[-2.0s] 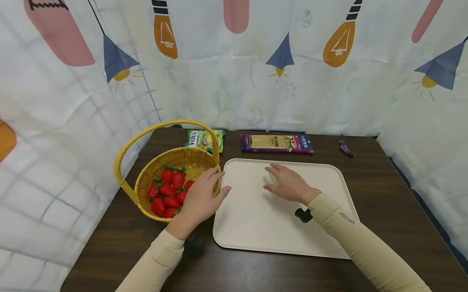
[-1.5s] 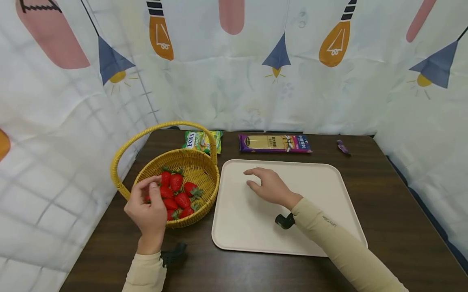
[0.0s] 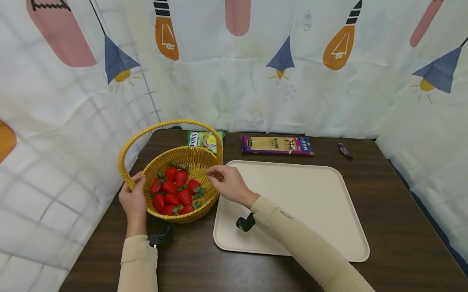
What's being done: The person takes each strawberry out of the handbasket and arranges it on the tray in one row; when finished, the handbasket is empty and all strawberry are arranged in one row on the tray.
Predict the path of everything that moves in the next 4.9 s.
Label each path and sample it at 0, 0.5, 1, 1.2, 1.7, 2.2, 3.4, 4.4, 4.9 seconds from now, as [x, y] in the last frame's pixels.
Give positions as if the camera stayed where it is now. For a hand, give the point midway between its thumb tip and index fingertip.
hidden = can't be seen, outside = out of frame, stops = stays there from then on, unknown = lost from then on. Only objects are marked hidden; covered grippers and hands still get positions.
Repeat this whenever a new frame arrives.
red strawberry: [185, 196] [185, 196] [185, 196] [185, 196] [184, 200] [185, 201] [195, 187] [226, 176] [241, 181]
right hand: [200, 177] [185, 180] [172, 195] [171, 197] [172, 201] [173, 208] [182, 184] [212, 178] [229, 179]

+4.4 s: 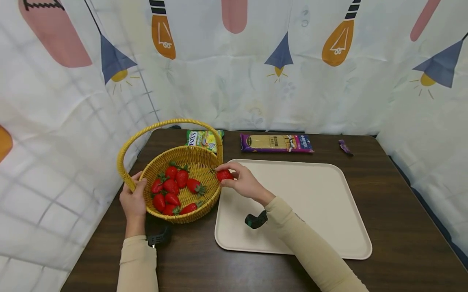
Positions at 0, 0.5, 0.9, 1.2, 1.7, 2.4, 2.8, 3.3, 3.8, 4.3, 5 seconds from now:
red strawberry: [224, 175] [240, 179] [237, 184] [236, 185] [232, 185] stops
right hand: [211, 177] [228, 178] [226, 181] [225, 182] [223, 183] [224, 182] [222, 183] [224, 182] [213, 172] [181, 186] [174, 194]

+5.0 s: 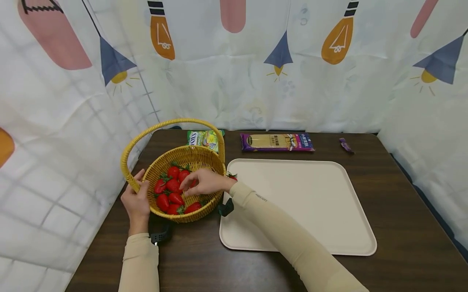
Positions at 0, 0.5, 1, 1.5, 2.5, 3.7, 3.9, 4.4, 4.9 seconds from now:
red strawberry: [193, 208] [189, 209] [192, 208] [192, 207] [195, 185] [242, 169] [246, 171] [252, 173] [254, 177]
right hand: [174, 194] [180, 209] [183, 212] [183, 211] [183, 190] [237, 166] [241, 166] [248, 169] [246, 174]

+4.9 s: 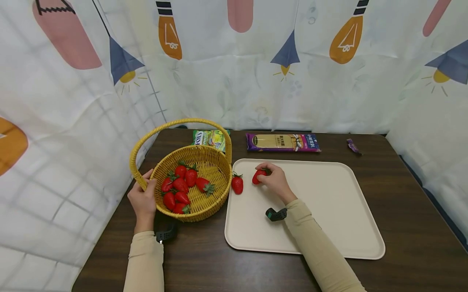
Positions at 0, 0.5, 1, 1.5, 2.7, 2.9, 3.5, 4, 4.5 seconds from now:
red strawberry: [259, 177] [255, 182] [253, 182] stops
right hand: [251, 174] [247, 178] [245, 178] [242, 181] [246, 170] [240, 169] [201, 175] [187, 177] [184, 182]

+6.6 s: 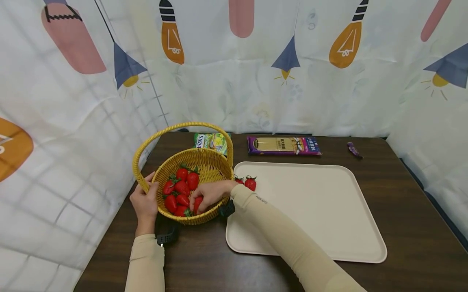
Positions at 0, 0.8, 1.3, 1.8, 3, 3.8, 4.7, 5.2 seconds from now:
red strawberry: [198, 204] [200, 192] [222, 180] [246, 175] [269, 178] [269, 186] [264, 187] [262, 187]
right hand: [187, 215] [187, 195] [207, 181] [234, 176] [259, 176] [258, 185] stops

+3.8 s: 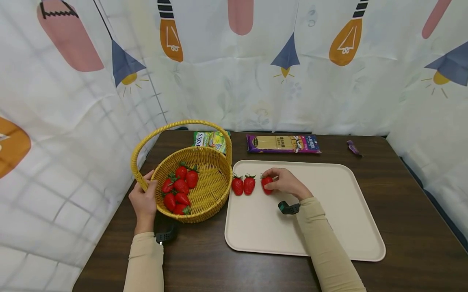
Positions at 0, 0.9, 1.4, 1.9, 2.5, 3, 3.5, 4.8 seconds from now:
right hand: [258, 183] [255, 182] [254, 183] [256, 179] [252, 171] [215, 177] [189, 181] [169, 200]

